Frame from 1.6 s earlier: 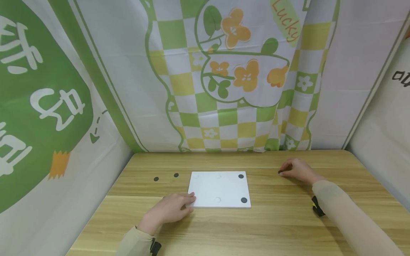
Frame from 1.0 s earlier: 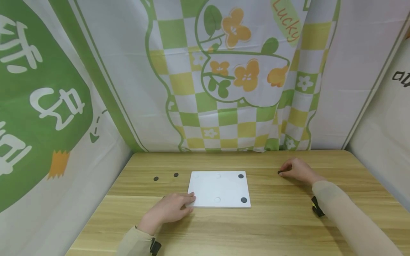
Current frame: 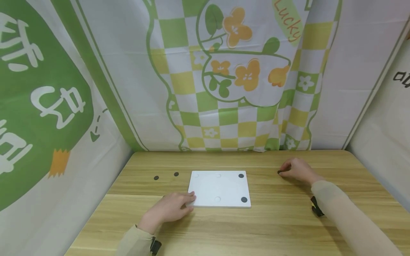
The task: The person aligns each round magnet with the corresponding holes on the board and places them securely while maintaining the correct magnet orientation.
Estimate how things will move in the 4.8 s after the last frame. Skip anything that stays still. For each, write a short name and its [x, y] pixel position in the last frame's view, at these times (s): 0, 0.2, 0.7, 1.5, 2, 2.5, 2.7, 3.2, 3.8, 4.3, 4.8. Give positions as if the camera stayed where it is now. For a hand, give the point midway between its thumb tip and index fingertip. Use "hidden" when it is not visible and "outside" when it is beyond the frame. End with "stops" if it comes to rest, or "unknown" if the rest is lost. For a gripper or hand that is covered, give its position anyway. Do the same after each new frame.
round black magnet: [279, 172] [280, 172] [280, 172] [277, 173] [271, 173] [266, 174] [265, 174] [261, 173] [257, 173] [253, 173] [250, 172]
right hand: [272, 171] [272, 172] [273, 172] [269, 173] [265, 173] [260, 174] [259, 173] [254, 173] [250, 173] [247, 173] [243, 172]

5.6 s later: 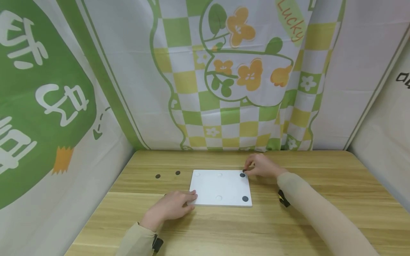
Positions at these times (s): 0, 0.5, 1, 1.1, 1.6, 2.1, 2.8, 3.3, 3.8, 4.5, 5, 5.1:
round black magnet: [245, 171] [241, 171] [236, 170] [236, 170] [232, 171] [228, 172] [223, 172] [220, 172] stops
right hand: [238, 171] [235, 170] [231, 171] [230, 171] [226, 171] [222, 172] [217, 172] [214, 172] stops

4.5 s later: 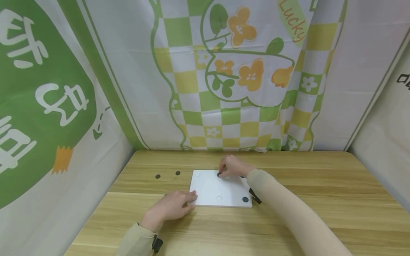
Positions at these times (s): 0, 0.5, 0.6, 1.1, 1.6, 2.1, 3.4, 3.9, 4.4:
right hand: [214, 174] [214, 173] [214, 173] [214, 174] [215, 174] [217, 174] [225, 184] [228, 190] [230, 195]

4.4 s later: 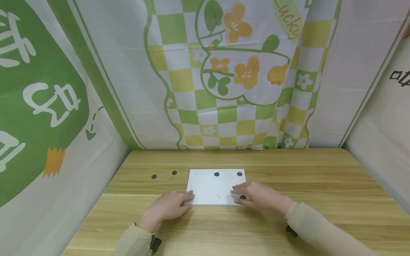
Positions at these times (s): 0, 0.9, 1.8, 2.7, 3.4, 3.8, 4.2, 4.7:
right hand: [227, 194] [231, 201] stops

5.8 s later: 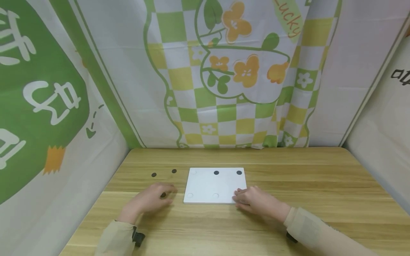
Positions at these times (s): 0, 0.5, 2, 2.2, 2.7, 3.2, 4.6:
left hand: [170, 193] [165, 192] [160, 192] stops

